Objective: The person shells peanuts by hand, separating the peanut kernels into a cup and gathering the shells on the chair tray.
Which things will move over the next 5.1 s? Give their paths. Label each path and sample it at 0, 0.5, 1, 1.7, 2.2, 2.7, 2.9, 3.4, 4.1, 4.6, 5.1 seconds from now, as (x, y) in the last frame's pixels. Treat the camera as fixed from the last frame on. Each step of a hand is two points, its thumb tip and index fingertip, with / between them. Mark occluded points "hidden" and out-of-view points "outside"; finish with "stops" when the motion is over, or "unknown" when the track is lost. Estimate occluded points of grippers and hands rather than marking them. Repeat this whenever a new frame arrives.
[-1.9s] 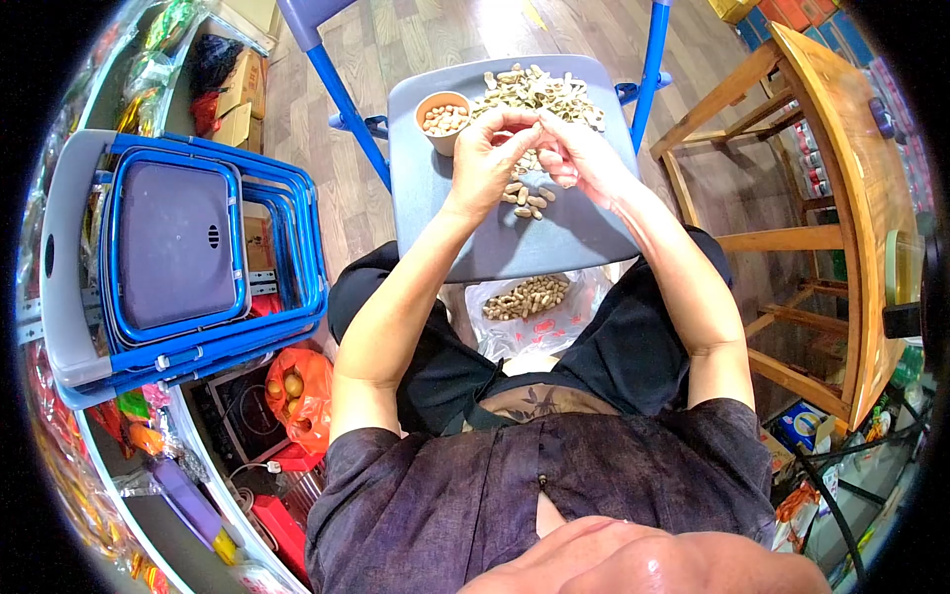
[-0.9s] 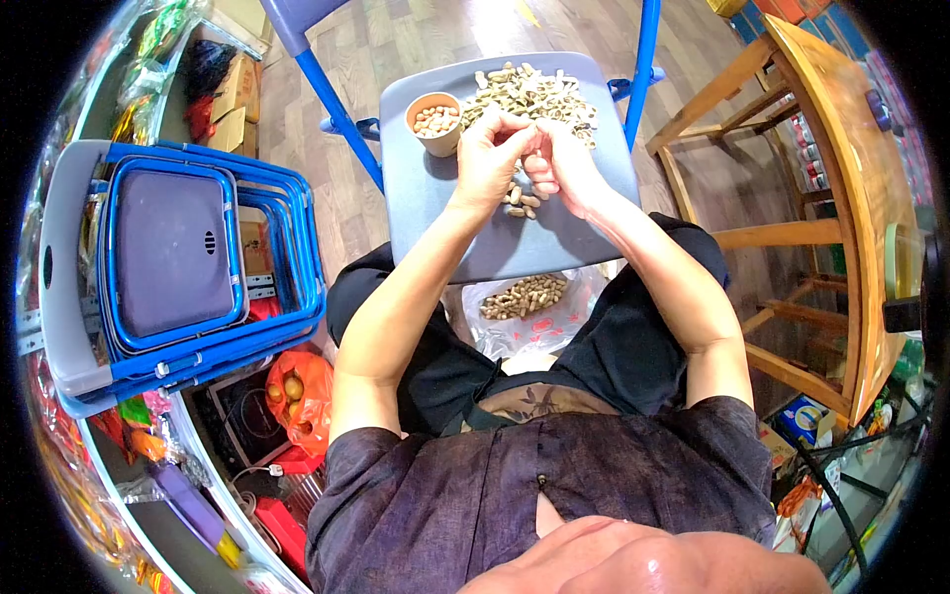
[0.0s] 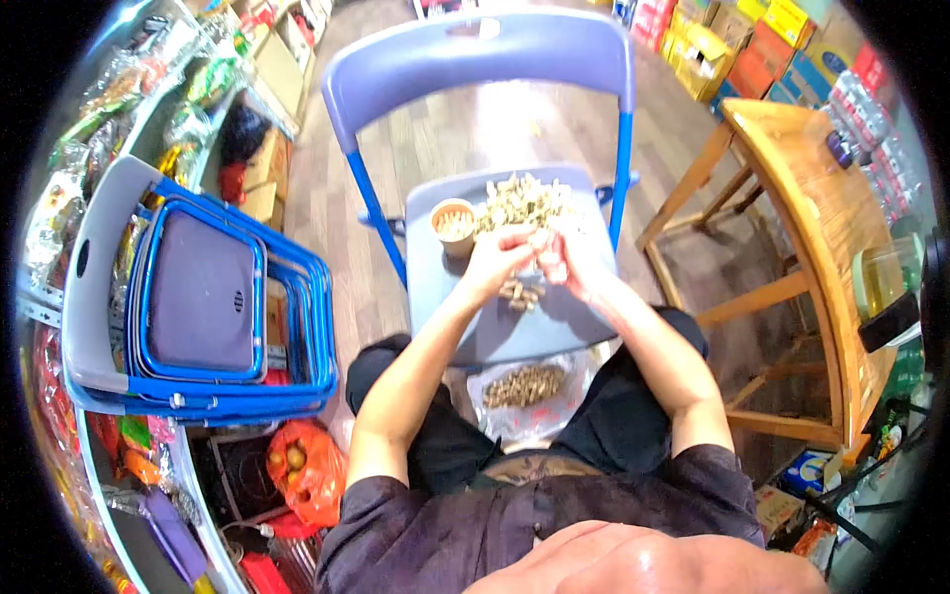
peanut in shell: (537, 242) (540, 246) (537, 242) (530, 253) (517, 256) (516, 256) (519, 251) (524, 257) hidden hidden hidden
peanut in shell: hidden hidden hidden hidden hidden hidden hidden hidden hidden (514, 289) (526, 252)
left hand: (535, 246)/(540, 231) (538, 247)/(543, 242) (527, 238)/(531, 233) (531, 253)/(534, 251) (519, 254)/(525, 254) (518, 258)/(525, 262) (517, 260)/(525, 256) (455, 220)/(454, 218) (490, 251)/(494, 246) (488, 278)/(489, 273) (500, 261)/(507, 243)
right hand: (553, 220)/(544, 246) (556, 232)/(548, 256) (551, 233)/(545, 257) (532, 244)/(534, 270) (523, 249)/(524, 274) (518, 252)/(524, 281) (523, 246)/(527, 272) (519, 262)/(532, 278) (518, 295)/(526, 289) (513, 295)/(531, 291) (536, 253)/(530, 261)

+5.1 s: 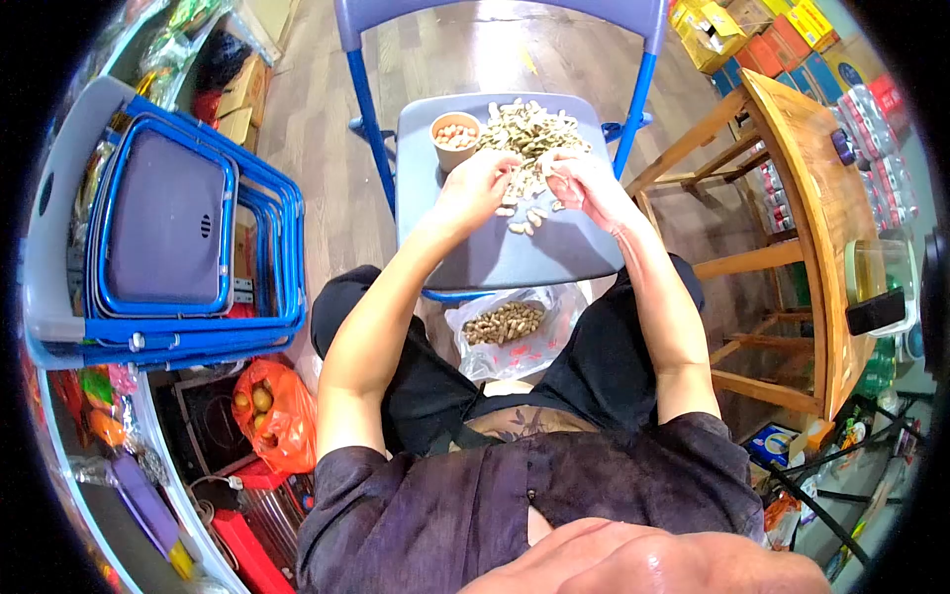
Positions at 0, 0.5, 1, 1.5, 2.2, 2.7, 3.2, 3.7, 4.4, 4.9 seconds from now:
peanut in shell: (543, 166) (551, 153) (543, 142) (544, 142) (537, 153) (537, 157) (536, 149) (544, 168) (550, 163) (546, 159)
left hand: (508, 175)/(517, 158) (543, 166)/(540, 126) (546, 147)/(545, 138) (540, 152)/(536, 142) (533, 159)/(536, 152) (537, 163)/(536, 154) (533, 156)/(533, 153) (539, 175)/(536, 167) (545, 166)/(543, 165) (539, 162)/(546, 159)
right hand: (554, 168)/(546, 176) (564, 145)/(554, 157) (556, 138)/(554, 159) (559, 133)/(554, 156) (543, 144)/(539, 174) (544, 143)/(553, 172) (548, 144)/(538, 173) (550, 166)/(550, 189) (551, 166)/(545, 182) (553, 151)/(539, 170)

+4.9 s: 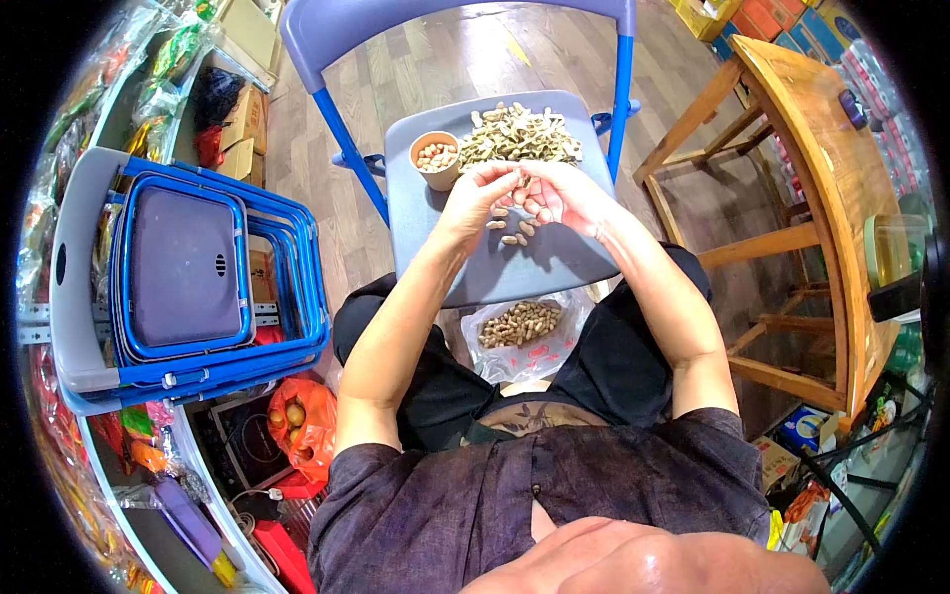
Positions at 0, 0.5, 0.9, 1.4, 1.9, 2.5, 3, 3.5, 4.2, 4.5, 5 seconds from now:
peanut in shell: (521, 172) (512, 170) (506, 169) (499, 169) (502, 168) (516, 162) hidden hidden hidden hidden hidden
peanut in shell: (532, 221) (532, 221) (532, 221) (532, 221) (532, 221) (532, 221) (532, 221) (529, 204) (523, 168) stops
left hand: (514, 177)/(523, 171) (500, 165)/(515, 165) (499, 172)/(505, 166) (492, 173)/(502, 166) (501, 179)/(505, 168) (489, 179)/(500, 163) (445, 155)/(448, 148) (450, 155)/(457, 150) (492, 181)/(496, 166) (520, 180)/(524, 154) (514, 170)/(524, 166)
right hand: (525, 164)/(514, 186) (520, 171)/(515, 186) (513, 171)/(512, 188) (506, 178)/(499, 181) (507, 176)/(501, 181) (520, 166)/(519, 175) (545, 180)/(551, 178) (509, 219)/(516, 216) (538, 159)/(535, 178) (545, 163)/(541, 182) (543, 163)/(539, 185)

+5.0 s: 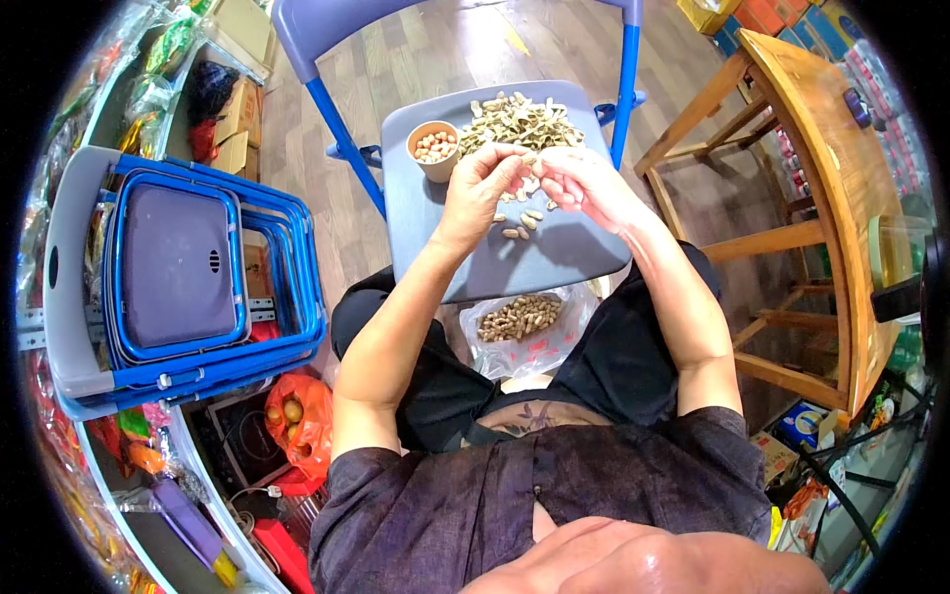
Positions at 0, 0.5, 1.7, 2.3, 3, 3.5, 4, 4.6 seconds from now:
peanut in shell: (531, 160) (512, 169) (517, 183) (519, 176) (524, 185) stops
left hand: (517, 161)/(527, 157) (508, 176)/(509, 143) (527, 205)/(518, 141) (519, 182)/(494, 125) (523, 189)/(513, 139) (525, 193)/(505, 144) (520, 187)/(499, 144) (515, 189)/(500, 157)
right hand: (548, 154)/(543, 177) (520, 176)/(525, 186) (524, 189)/(529, 204) (529, 159)/(524, 195) (528, 179)/(525, 205) (522, 190)/(529, 215) (520, 185)/(525, 209) (524, 182)/(535, 212)

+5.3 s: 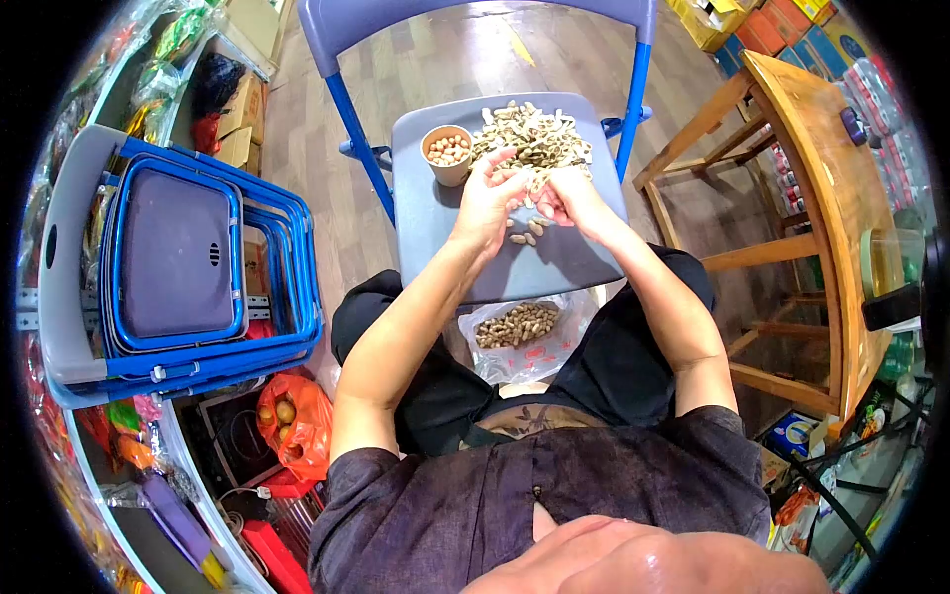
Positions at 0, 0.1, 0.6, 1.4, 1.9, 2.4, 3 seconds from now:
left hand: (526, 177)/(512, 151) (522, 175)/(512, 153) (520, 170)/(512, 155) (529, 185)/(527, 160) (510, 188)/(523, 178) (453, 171)/(462, 149) (452, 175)/(456, 152)
right hand: (542, 172)/(539, 202) (545, 166)/(534, 198) (543, 163)/(525, 189) (536, 175)/(520, 194) (542, 168)/(533, 195) (532, 200)/(543, 204) (502, 223)/(511, 217)

